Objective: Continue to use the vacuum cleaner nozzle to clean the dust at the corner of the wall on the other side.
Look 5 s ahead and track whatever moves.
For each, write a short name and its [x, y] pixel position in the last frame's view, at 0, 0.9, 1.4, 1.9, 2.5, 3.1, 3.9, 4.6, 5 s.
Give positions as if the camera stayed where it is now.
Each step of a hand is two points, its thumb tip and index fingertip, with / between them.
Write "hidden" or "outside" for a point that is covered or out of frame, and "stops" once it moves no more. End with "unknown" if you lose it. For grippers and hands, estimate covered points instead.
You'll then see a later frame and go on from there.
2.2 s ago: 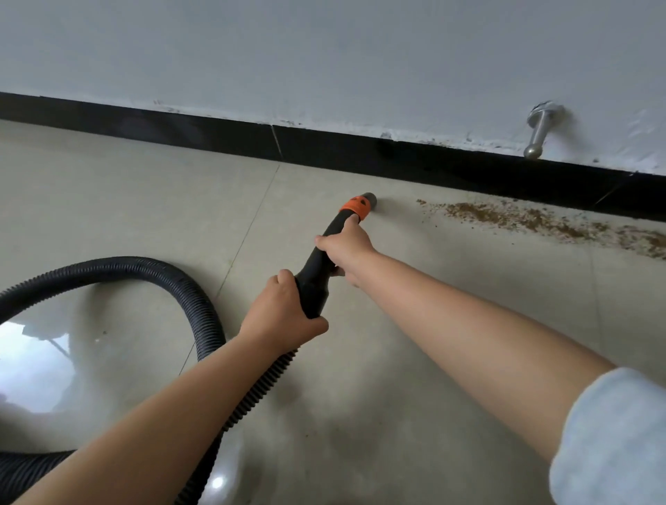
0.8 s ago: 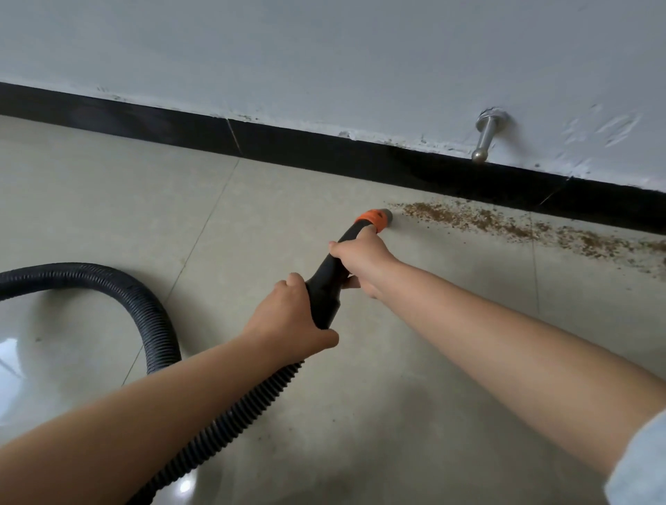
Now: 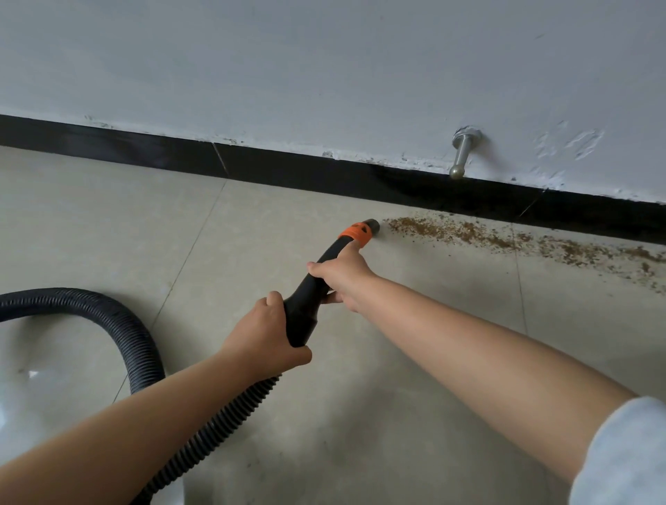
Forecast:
black vacuum nozzle with orange collar and ribbed hose: [315, 285] [337, 289] [339, 259] [336, 286] [359, 277] [361, 253] [355, 293] [376, 263] [309, 277]
left hand: [305, 342]/[283, 318] [332, 345]/[309, 320] [337, 314]/[313, 292] [328, 339]/[309, 313] [355, 330]/[333, 304] [357, 302]/[336, 278] [346, 344]/[326, 316] [373, 312]/[351, 287] [307, 327]/[283, 305]
right hand: [309, 264]/[354, 240] [333, 265]/[376, 243] [333, 240]/[372, 220] [332, 260]/[380, 240] [356, 253]/[396, 232] [358, 232]/[396, 214] [355, 265]/[402, 249] [371, 241]/[410, 222] [305, 247]/[348, 222]

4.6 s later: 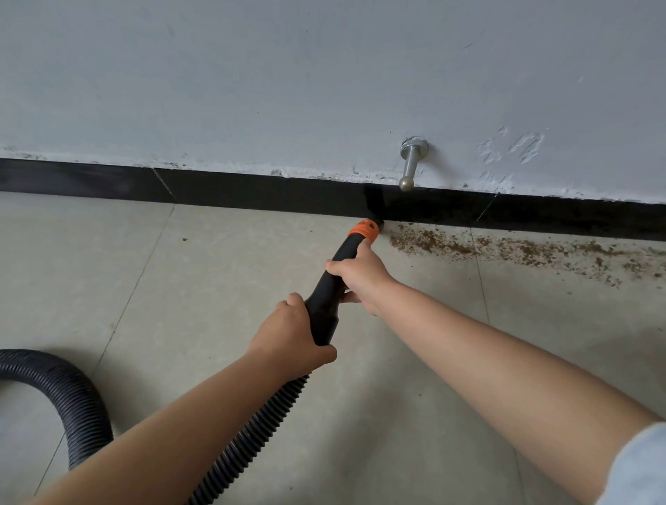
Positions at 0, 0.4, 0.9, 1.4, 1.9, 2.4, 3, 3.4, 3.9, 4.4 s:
black vacuum nozzle with orange collar and ribbed hose: [331, 285] [259, 308] [241, 297] [139, 306] [93, 329] [195, 292] [296, 263] [321, 253] [369, 252] [412, 256]
left hand: [330, 340]/[305, 316] [259, 364]/[230, 344] [239, 354]/[209, 334] [152, 367]/[112, 357] [96, 393]/[57, 377] [183, 355]/[159, 330] [281, 318]/[261, 285] [297, 306]/[284, 276] [342, 297]/[331, 269] [385, 297]/[375, 268]
right hand: [325, 262]/[366, 237] [253, 276]/[300, 243] [236, 272]/[278, 247] [136, 283]/[175, 242] [92, 309]/[139, 267] [195, 267]/[236, 254] [301, 243]/[329, 237] [326, 237]/[357, 234] [373, 235]/[404, 233] [414, 240]/[440, 236]

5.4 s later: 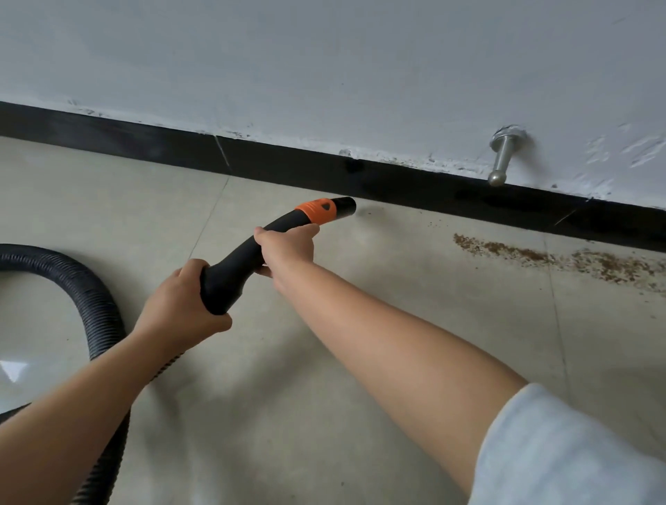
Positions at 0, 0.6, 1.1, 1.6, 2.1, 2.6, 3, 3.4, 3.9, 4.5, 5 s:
black vacuum nozzle with orange collar and ribbed hose: [248, 256] [330, 241] [393, 243] [341, 260] [417, 257] [508, 268] [418, 262] [370, 275] [463, 301] [401, 292] [187, 307]
left hand: [223, 317]/[211, 279] [299, 292]/[291, 259] [363, 290]/[355, 259] [311, 315]/[305, 274] [382, 305]/[377, 266] [468, 312]/[464, 276] [387, 306]/[379, 274] [337, 318]/[327, 288] [423, 335]/[419, 297] [384, 328]/[372, 291] [158, 378]/[147, 328]
right hand: [255, 233]/[306, 228] [336, 223]/[369, 224] [400, 225]/[425, 228] [352, 238]/[394, 242] [427, 241]/[448, 245] [511, 253]/[524, 256] [424, 243]/[439, 246] [373, 262]/[391, 260] [468, 288]/[474, 285] [422, 261]/[463, 268] [194, 281]/[263, 271]

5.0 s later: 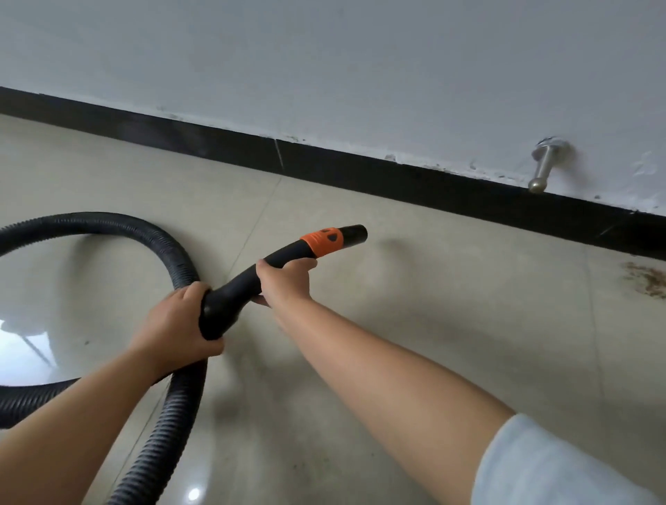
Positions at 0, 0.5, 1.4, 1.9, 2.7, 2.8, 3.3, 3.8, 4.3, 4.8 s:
black vacuum nozzle with orange collar and ribbed hose: [248, 282] [261, 274] [541, 334] [563, 338] [594, 299] [599, 298] [652, 297] [546, 294] [575, 284] [559, 291]
left hand: [222, 338]/[215, 296] [225, 320]/[223, 282] [494, 356]/[494, 319] [534, 373]/[527, 341] [577, 340]/[569, 304] [581, 340]/[575, 305] [630, 340]/[612, 300] [528, 334]/[510, 296] [549, 326]/[541, 295] [541, 336]/[529, 302]
right hand: [257, 259]/[311, 259] [274, 261]/[304, 263] [558, 317]/[552, 323] [582, 312]/[590, 325] [615, 273]/[610, 287] [623, 273]/[619, 287] outside [578, 267]/[587, 278] [589, 262]/[588, 273] [583, 263]/[586, 272]

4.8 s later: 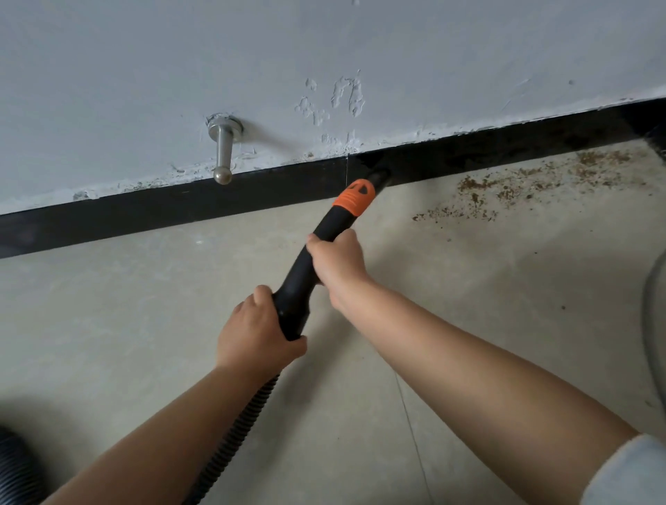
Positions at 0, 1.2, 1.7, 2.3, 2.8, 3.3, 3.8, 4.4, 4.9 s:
black vacuum nozzle with orange collar and ribbed hose: [303, 271] [331, 272] [412, 244] [390, 251] [357, 291] [465, 239] [433, 210] [356, 234] [434, 206]
left hand: [302, 325]/[273, 300] [312, 332]/[288, 297] [400, 302]/[379, 262] [374, 310]/[353, 277] [330, 350]/[313, 312] [450, 293]/[430, 255] [423, 265]/[402, 231] [336, 289]/[313, 255] [419, 257]/[398, 221]
right hand: [309, 234]/[329, 235] [339, 247]/[349, 252] [427, 221]/[430, 227] [405, 224]/[419, 229] [371, 265]/[380, 271] [483, 214]/[480, 226] [452, 179]/[454, 190] [363, 212]/[375, 220] [443, 185]/[443, 195]

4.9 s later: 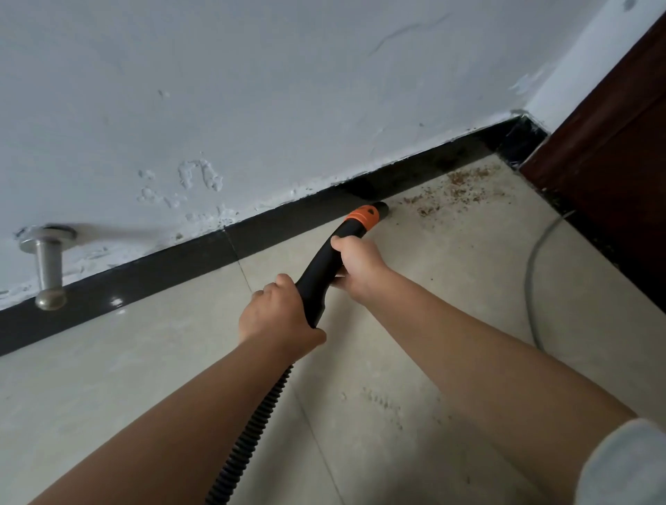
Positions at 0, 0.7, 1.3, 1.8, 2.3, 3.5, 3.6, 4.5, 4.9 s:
black vacuum nozzle with orange collar and ribbed hose: [325, 264] [284, 295] [326, 260] [286, 295] [254, 296] [439, 191] [447, 186] [484, 184] [508, 197]
left hand: [319, 323]/[289, 292] [288, 358]/[254, 335] [321, 318]/[294, 288] [290, 354]/[257, 331] [247, 359]/[217, 331] [435, 235]/[417, 210] [442, 230]/[424, 204] [477, 227]/[459, 200] [499, 242]/[484, 210]
right hand: [329, 241]/[335, 246] [295, 264]/[309, 263] [330, 235]/[335, 241] [291, 266]/[303, 266] [264, 269]/[274, 273] [445, 174]/[439, 178] [453, 169]/[447, 174] [490, 167]/[486, 175] [512, 182]/[507, 187]

